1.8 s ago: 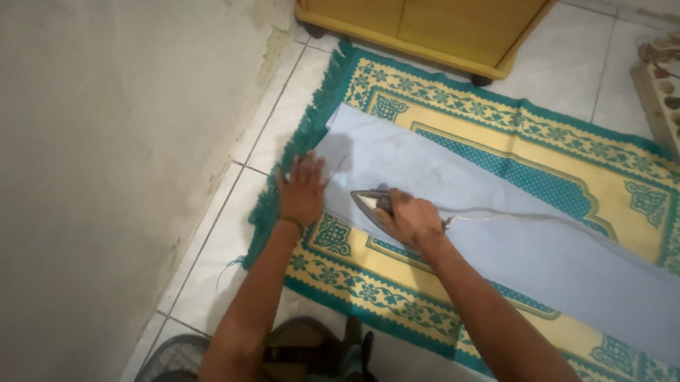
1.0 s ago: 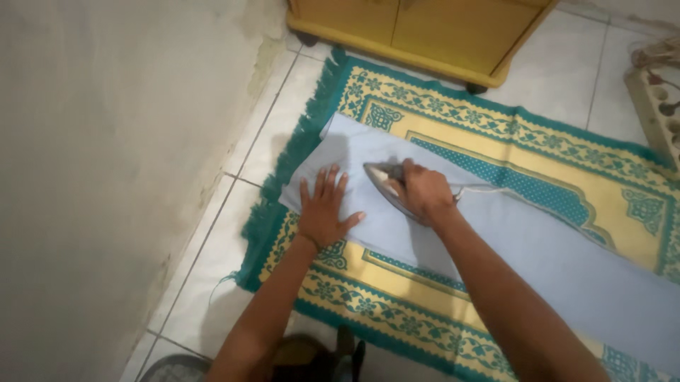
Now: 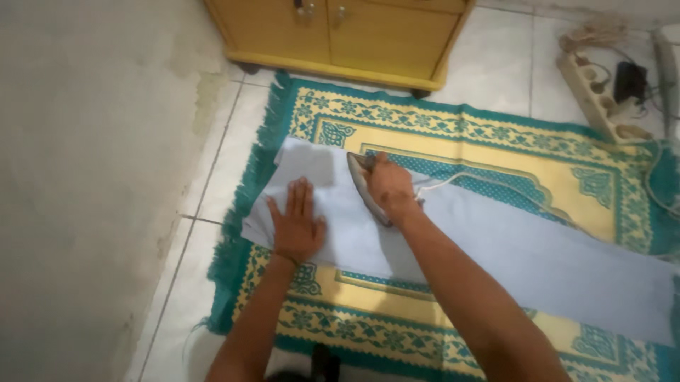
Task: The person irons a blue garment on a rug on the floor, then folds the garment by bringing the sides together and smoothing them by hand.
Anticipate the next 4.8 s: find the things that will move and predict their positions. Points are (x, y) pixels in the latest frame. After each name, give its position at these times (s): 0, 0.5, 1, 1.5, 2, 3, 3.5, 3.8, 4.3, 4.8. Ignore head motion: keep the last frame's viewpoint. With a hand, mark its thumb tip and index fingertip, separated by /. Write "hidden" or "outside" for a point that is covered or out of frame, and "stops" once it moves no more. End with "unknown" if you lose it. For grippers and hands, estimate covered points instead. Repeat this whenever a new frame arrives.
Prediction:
electric clothes iron: (373, 187) (462, 234) (451, 248) (468, 233) (477, 255) (499, 261) (482, 227) (485, 226) (560, 261) (588, 277)
left hand: (320, 219)/(306, 185) (364, 228)/(345, 198) (374, 242)/(362, 207) (371, 243)/(361, 208) (370, 253)/(372, 220) (404, 277)/(407, 220) (404, 278)/(408, 218) (407, 278)/(411, 218) (406, 280)/(411, 219) (416, 269)/(413, 224)
right hand: (363, 169)/(383, 161) (455, 212)/(474, 215) (437, 240)/(456, 236) (466, 202)/(484, 212) (473, 259)/(480, 246) (491, 252)/(503, 243) (472, 217)/(479, 209) (474, 210)/(480, 208) (553, 249)/(557, 245) (583, 264)/(595, 260)

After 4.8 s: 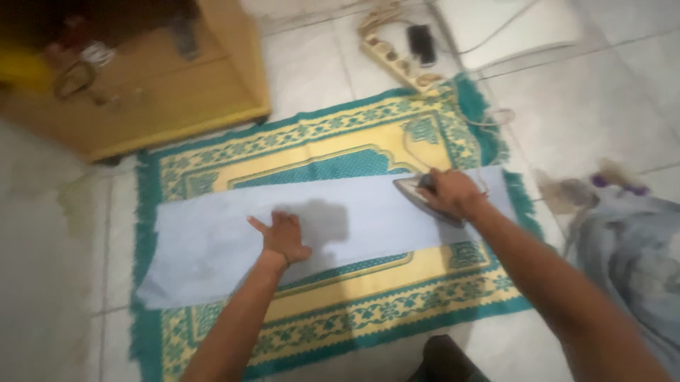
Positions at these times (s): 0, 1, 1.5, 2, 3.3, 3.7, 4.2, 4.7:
electric clothes iron: (431, 197) (504, 161) (497, 190) (493, 201) (448, 206) (420, 208) (404, 220) (373, 221)
left hand: (308, 256)/(295, 219) (390, 239)/(372, 194) (388, 242)/(378, 199) (386, 241)/(371, 204) (378, 246)/(364, 203) (364, 257)/(352, 194) (345, 268)/(343, 199) (328, 268)/(324, 202)
right hand: (420, 189)/(433, 181) (495, 148)/(501, 150) (490, 168)/(507, 169) (489, 180)/(502, 182) (441, 186)/(460, 183) (413, 188)/(428, 185) (394, 198)/(413, 194) (364, 202)/(385, 196)

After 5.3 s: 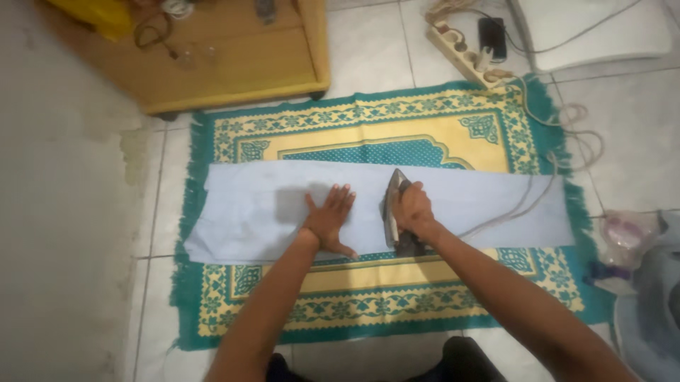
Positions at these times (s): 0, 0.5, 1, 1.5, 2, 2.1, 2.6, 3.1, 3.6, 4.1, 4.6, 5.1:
electric clothes iron: (401, 212) (384, 221) (378, 217) (365, 230) (340, 229) (338, 235) (321, 237) (353, 193) (323, 181) (307, 178) (354, 183) (435, 191)
left hand: (353, 259)/(351, 194) (339, 260)/(330, 195) (327, 256)/(313, 194) (298, 261)/(285, 196) (270, 263)/(240, 202) (266, 267)/(235, 206) (270, 257)/(239, 208) (265, 260)/(244, 197) (269, 258)/(255, 188) (268, 260)/(254, 188) (268, 261)/(254, 190) (346, 233)/(336, 184)
right hand: (394, 193)/(414, 195) (375, 200)/(397, 199) (362, 200)/(381, 193) (348, 243)/(359, 235) (328, 241)/(334, 230) (325, 247)/(325, 232) (305, 248)/(313, 230) (337, 185)/(350, 176) (307, 182)/(318, 170) (289, 177)/(301, 168) (339, 178)/(347, 171) (425, 178)/(437, 175)

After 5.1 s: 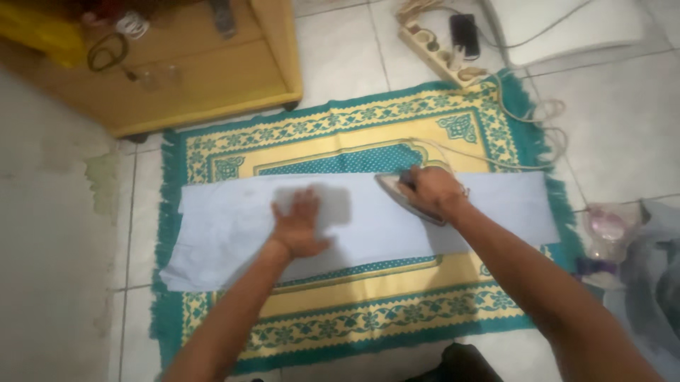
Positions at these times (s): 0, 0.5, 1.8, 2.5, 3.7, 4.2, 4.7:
electric clothes iron: (412, 195) (469, 197) (526, 215) (605, 125) (615, 147) stops
left hand: (327, 245)/(312, 196) (365, 250)/(354, 191) (371, 249)/(366, 186) (459, 231)/(455, 221) (489, 231)/(483, 221) (478, 241)/(476, 227) (491, 231)/(483, 220)
right hand: (400, 184)/(412, 178) (460, 180)/(466, 184) (526, 189)/(538, 193) (645, 116)/(630, 132) (566, 199)/(582, 201) (545, 226)/(564, 221) (553, 211)/(579, 209)

